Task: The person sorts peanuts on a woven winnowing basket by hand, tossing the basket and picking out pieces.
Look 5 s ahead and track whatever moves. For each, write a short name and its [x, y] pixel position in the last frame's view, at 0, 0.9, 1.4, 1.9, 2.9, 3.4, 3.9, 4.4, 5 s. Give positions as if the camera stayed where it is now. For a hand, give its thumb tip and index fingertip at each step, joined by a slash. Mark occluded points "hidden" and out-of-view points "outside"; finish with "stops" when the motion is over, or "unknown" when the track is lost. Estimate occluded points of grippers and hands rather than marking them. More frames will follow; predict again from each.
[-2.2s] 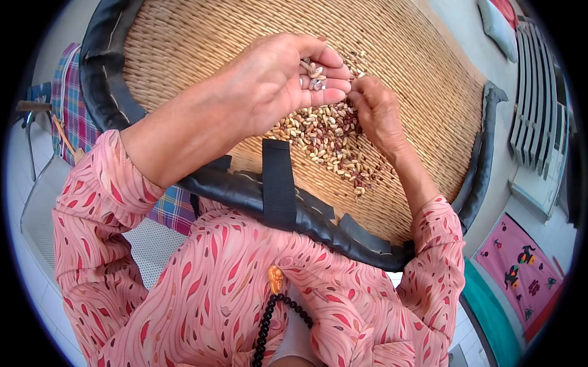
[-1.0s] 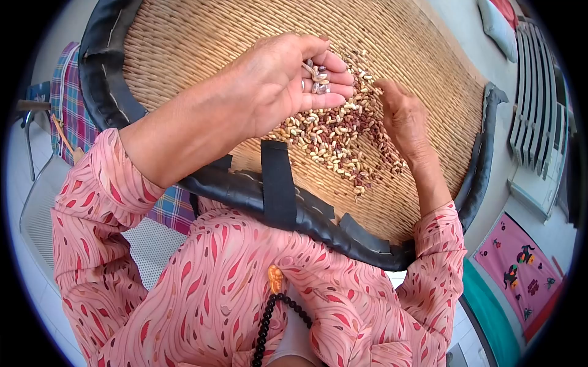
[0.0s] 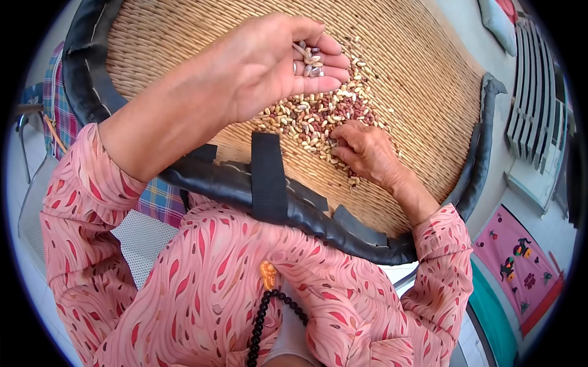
small handful of mottled peanut pieces: [311, 61] [306, 74] [312, 71] [311, 70] [310, 71] [314, 68] [312, 72] [322, 81] [315, 58]
left hand: [319, 25]/[336, 50] [324, 42]/[335, 64] [327, 38]/[340, 59] [331, 37]/[341, 58] [326, 35]/[340, 60] [331, 33]/[345, 57] [330, 38]/[342, 62] [339, 45]/[351, 74] [326, 20]/[343, 46]
right hand: [337, 150]/[337, 137] [354, 108]/[359, 106] [313, 132]/[314, 124] [310, 132]/[310, 126] [352, 118]/[345, 104] [340, 138]/[341, 136] [355, 114]/[358, 115] [384, 164]/[381, 164] [381, 95]/[378, 96]

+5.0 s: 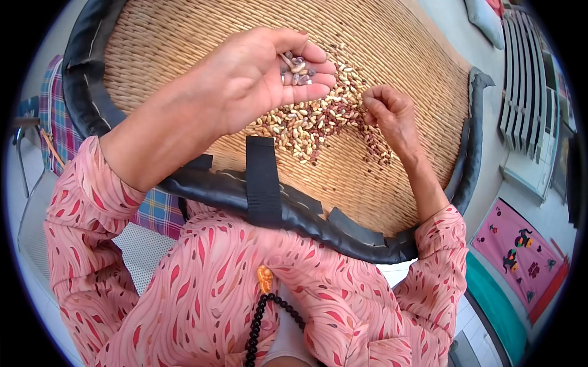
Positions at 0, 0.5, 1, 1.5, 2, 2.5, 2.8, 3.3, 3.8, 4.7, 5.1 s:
small handful of mottled peanut pieces: [298, 70] [296, 65] [286, 58] [289, 69] [284, 64] [283, 65] [279, 63] hidden hidden hidden hidden
pile of red and cream peanuts: [322, 112] [304, 121] [317, 109] [297, 116] [298, 111] [295, 111] [297, 97] stops
left hand: [306, 32]/[322, 56] [302, 31]/[321, 51] [294, 28]/[311, 45] [296, 32]/[311, 50] [297, 34]/[305, 49] [295, 34]/[303, 49] [288, 25]/[292, 42] [247, 11]/[247, 27] [218, 5]/[222, 18] [214, 9]/[219, 23] [212, 10]/[217, 24]
right hand: [366, 98]/[363, 100] [313, 99]/[319, 96] [347, 54]/[344, 57] [305, 99]/[304, 93] [327, 73]/[325, 73] [316, 89]/[316, 88] [311, 72]/[309, 72] [320, 42]/[313, 41] [458, 12]/[446, 1] [367, 15]/[360, 11] [368, 15]/[361, 11]

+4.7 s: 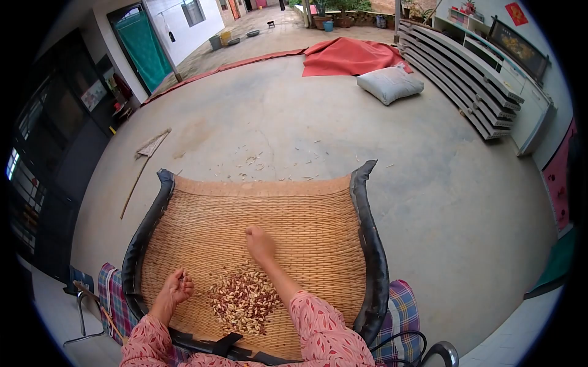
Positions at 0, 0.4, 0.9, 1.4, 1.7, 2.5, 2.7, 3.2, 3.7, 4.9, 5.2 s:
woven winnowing basket with black rim: [257, 252] [257, 252] [257, 252] [257, 252] [257, 252] [257, 252] [257, 252] [257, 252] [257, 252] [248, 261] [236, 266]
pile of red and cream peanuts: [243, 298] [243, 298] [243, 298] [239, 303] [244, 303] [246, 302] [247, 303] [241, 303] [227, 308] stops
left hand: [180, 266]/[182, 275] [180, 266]/[182, 275] [180, 267]/[182, 275] [180, 266]/[182, 273] [179, 266]/[182, 274] [183, 265]/[185, 274] [185, 264]/[186, 273] [188, 263]/[187, 272] [188, 264]/[188, 274] [167, 306]/[170, 310] [168, 322]/[173, 324]
right hand: [250, 233]/[248, 232] [250, 233]/[248, 232] [250, 233]/[248, 233] [227, 261]/[225, 259] [215, 289]/[215, 288] [214, 302]/[214, 300] [216, 300]/[214, 298] [213, 301]/[210, 298] [217, 293]/[206, 289] [338, 245]/[341, 234] [320, 231]/[320, 225]

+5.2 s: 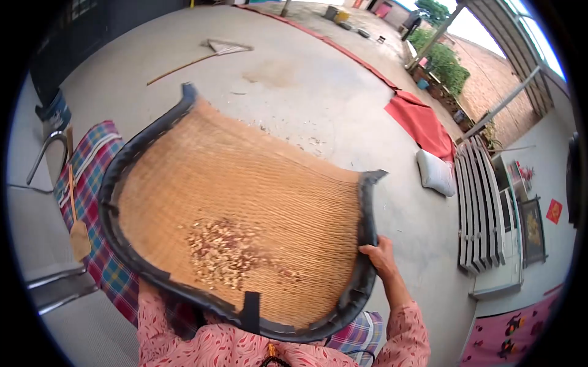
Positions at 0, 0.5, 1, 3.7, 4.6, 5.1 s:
woven winnowing basket with black rim: [243, 216] [159, 226] [163, 217] hidden hidden hidden
pile of red and cream peanuts: [225, 251] [150, 260] [149, 262] hidden hidden hidden
left hand: [136, 221]/[140, 228] [91, 290]/[99, 291] [93, 210]/[98, 220] [413, 75]/[418, 77] [398, 40]/[400, 41] [389, 26]/[390, 27]
right hand: [362, 248]/[362, 242] [236, 252]/[248, 244] [301, 259]/[302, 247] [420, 111]/[418, 113] [413, 91]/[413, 94] [408, 61]/[407, 63]

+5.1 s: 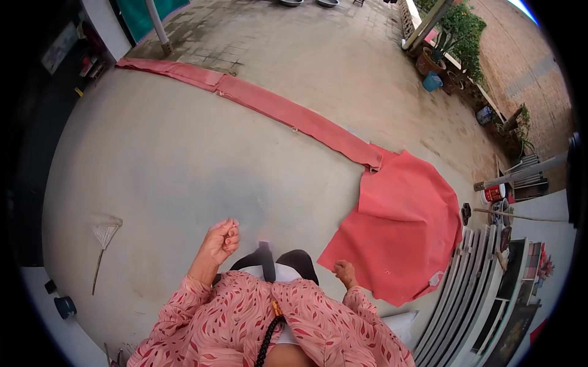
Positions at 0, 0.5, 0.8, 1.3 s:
small handful of mottled peanut pieces: hidden [300, 57] [308, 36] outside
left hand: [228, 219]/[232, 226] [291, 50]/[303, 52] [307, 34]/[310, 34] outside
right hand: [336, 265]/[334, 263] [358, 167]/[356, 169] [363, 84]/[362, 86] [350, 84]/[349, 89]

